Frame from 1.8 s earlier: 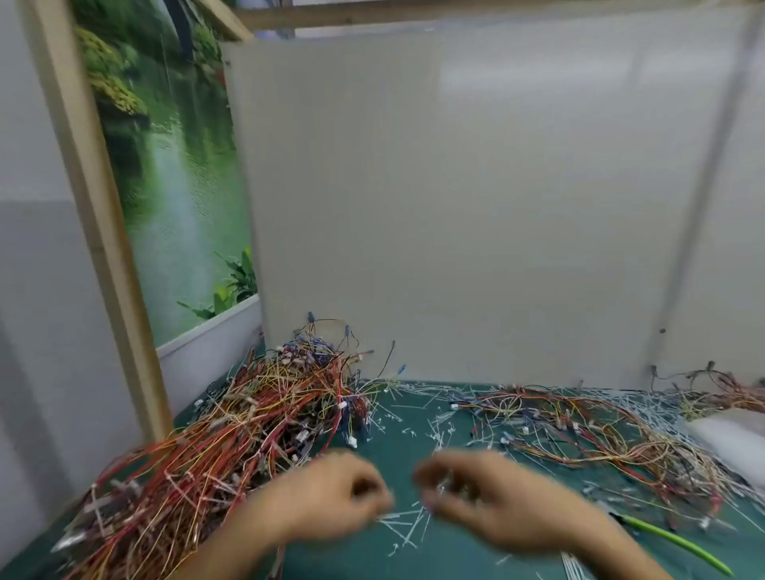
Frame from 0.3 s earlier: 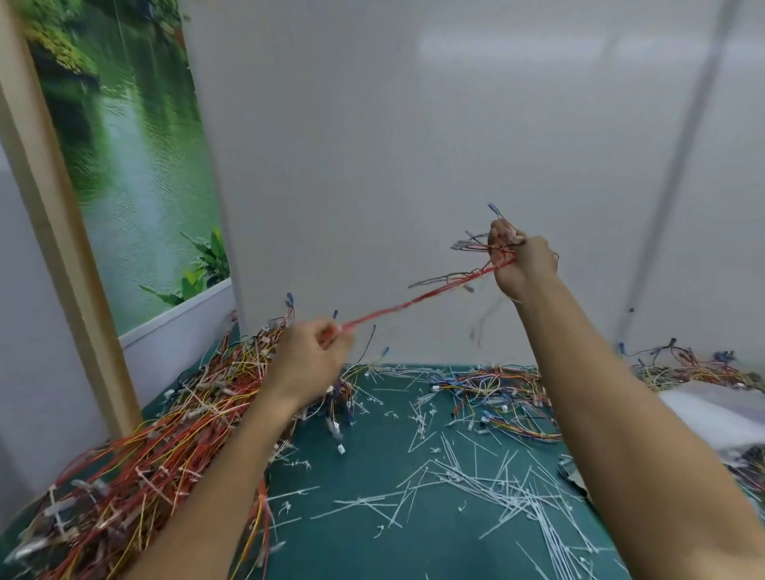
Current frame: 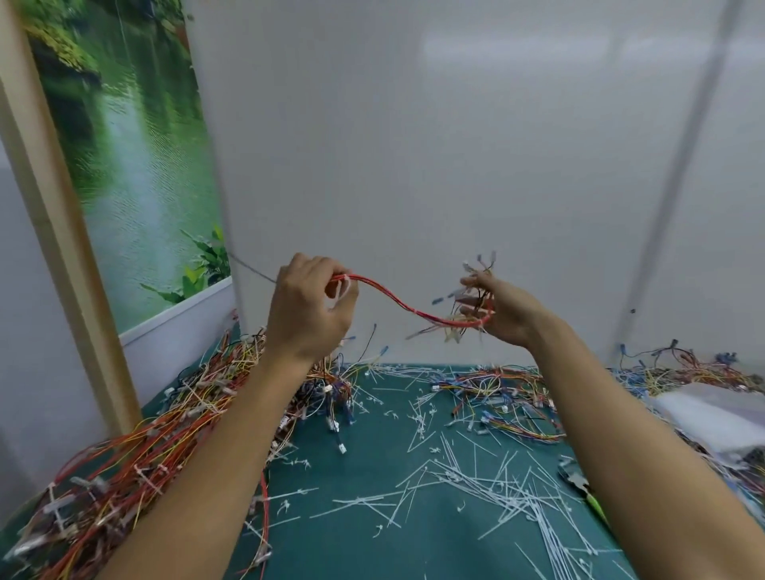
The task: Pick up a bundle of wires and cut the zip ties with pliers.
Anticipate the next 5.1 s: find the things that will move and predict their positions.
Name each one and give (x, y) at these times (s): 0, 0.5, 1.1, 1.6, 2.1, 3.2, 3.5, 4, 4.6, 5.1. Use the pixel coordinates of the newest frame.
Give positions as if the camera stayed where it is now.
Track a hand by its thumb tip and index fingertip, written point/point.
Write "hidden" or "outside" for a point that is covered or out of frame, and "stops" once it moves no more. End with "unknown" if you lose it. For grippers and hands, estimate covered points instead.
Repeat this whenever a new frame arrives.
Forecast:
red wire harness bundle: (418, 313) (432, 408) (414, 453) (414, 451) (419, 467) (401, 470) (406, 474) (420, 485) (418, 477) (410, 472)
green-handled cutting pliers: (591, 499) (591, 499) (591, 499) (591, 499) (591, 499) (417, 425) (417, 415) (430, 434) (467, 417) (441, 426)
left hand: (355, 277)/(346, 279) (383, 352)/(373, 327) (384, 383)/(394, 346) (386, 373)/(380, 391) (383, 390)/(389, 396) (384, 417)/(385, 414) (394, 420)/(404, 416) (409, 426)/(418, 434) (385, 415)/(388, 411) (377, 414)/(378, 412)
right hand: (472, 274)/(459, 288) (500, 329)/(477, 363) (395, 394)/(393, 358) (395, 378)/(390, 380) (492, 445)/(509, 428) (413, 413)/(387, 415) (414, 403)/(395, 407) (429, 397)/(418, 411) (479, 391)/(449, 407) (443, 462)/(433, 441)

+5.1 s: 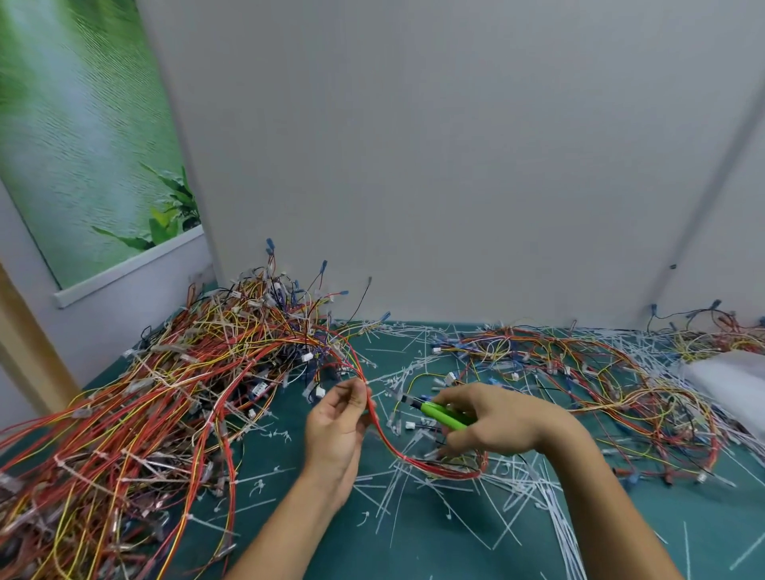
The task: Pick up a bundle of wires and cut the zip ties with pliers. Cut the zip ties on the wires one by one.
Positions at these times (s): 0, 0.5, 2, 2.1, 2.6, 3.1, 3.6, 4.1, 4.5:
red wire harness bundle: (402, 456) (394, 453) (453, 265) (470, 279) (454, 314) (475, 406) (457, 401) (447, 328) (429, 400)
green-handled cutting pliers: (440, 415) (417, 415) (558, 319) (621, 295) (617, 304) (592, 311) (568, 318) (595, 338) (541, 337)
left hand: (364, 388)/(366, 384) (359, 383)/(361, 379) (355, 237)/(335, 226) (343, 245)/(335, 240) (313, 274)/(325, 299) (403, 321)/(366, 347) (434, 307)/(432, 301) (297, 295)/(330, 299) (379, 300)/(388, 303)
right hand: (441, 448)/(430, 419) (421, 444)/(398, 420) (552, 301)/(523, 296) (582, 290)/(582, 271) (573, 311)/(576, 275) unknown

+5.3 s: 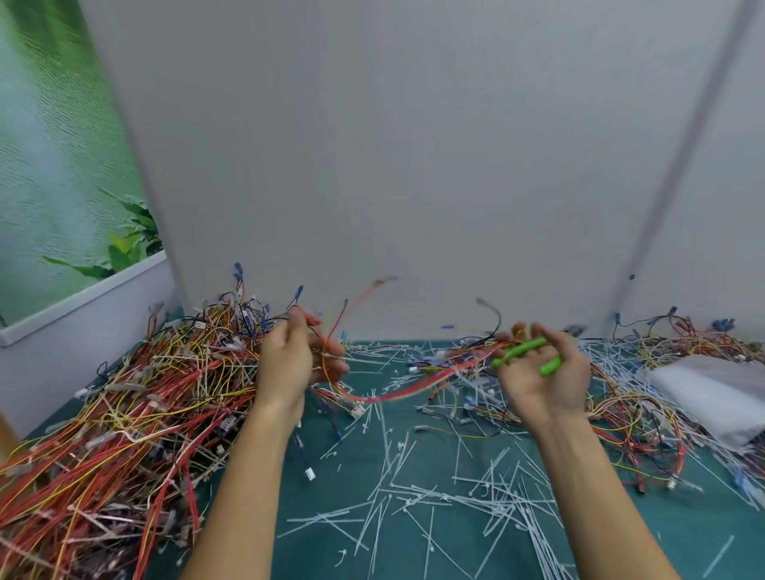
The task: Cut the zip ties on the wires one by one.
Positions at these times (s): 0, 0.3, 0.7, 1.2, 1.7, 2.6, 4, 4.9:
red wire harness bundle: (412, 387) (405, 372) (393, 390) (372, 376) (375, 371) (382, 366) (378, 370) (378, 374)
green-handled cutting pliers: (538, 352) (531, 361) (522, 344) (417, 359) (415, 371) (415, 367) (413, 375) (415, 377)
left hand: (295, 309)/(322, 326) (313, 319)/(328, 304) (331, 325)/(328, 307) (347, 314)/(351, 309) (362, 315)/(366, 308) (380, 319)/(382, 314) (381, 326)/(381, 324) (382, 328)/(383, 326)
right hand: (530, 328)/(530, 328) (515, 338)/(513, 347) (510, 364)/(531, 337) (400, 383)/(392, 352) (402, 383)/(382, 369) (391, 369)/(378, 352) (391, 380)/(383, 384) (395, 383)/(382, 367)

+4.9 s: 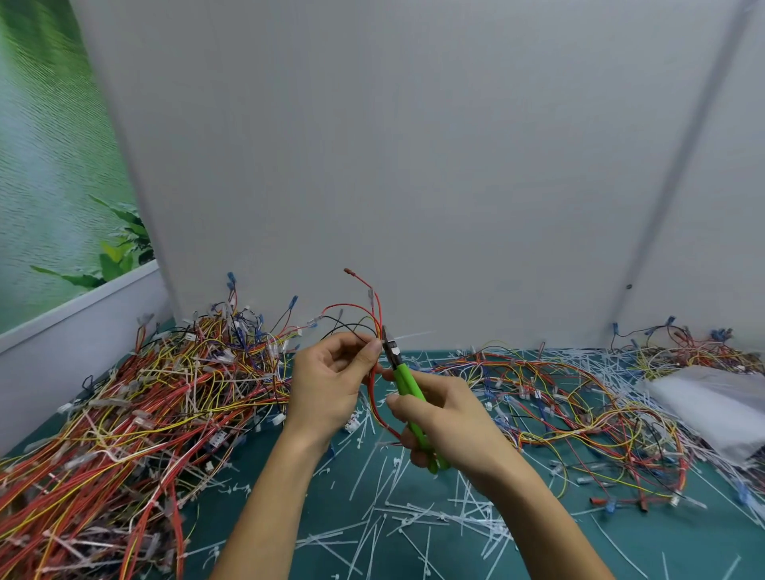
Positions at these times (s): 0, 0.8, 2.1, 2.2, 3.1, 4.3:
right hand: (389, 399)/(376, 382) (391, 404)/(396, 415) (387, 391)/(372, 379) (392, 393)/(375, 377) (394, 406)/(396, 396) (394, 379)/(401, 400)

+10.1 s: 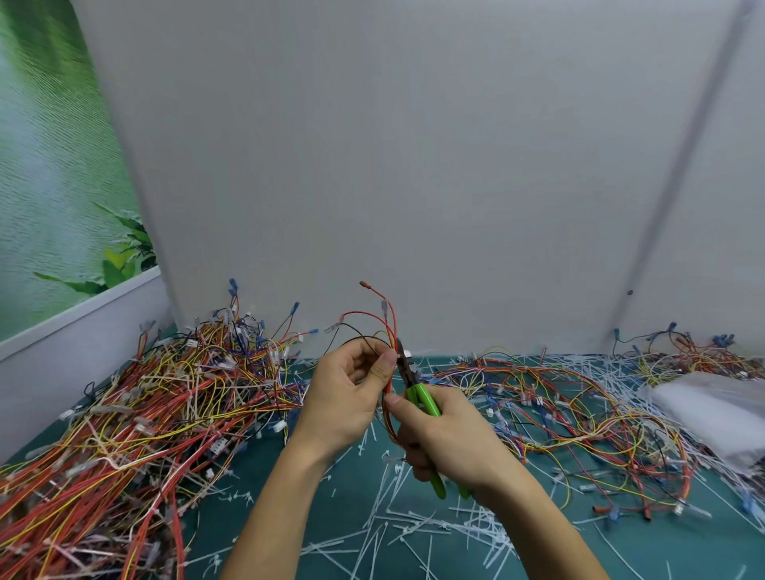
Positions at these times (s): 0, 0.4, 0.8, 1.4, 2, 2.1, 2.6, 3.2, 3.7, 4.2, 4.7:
right hand: (386, 395)/(409, 423) (386, 396)/(407, 423) (384, 394)/(400, 422) (386, 388)/(406, 423) (383, 396)/(403, 423) (380, 399)/(395, 424) (381, 403)/(396, 426) (385, 404)/(404, 424) (382, 406)/(400, 426) (381, 408)/(400, 428) (383, 412)/(401, 431)

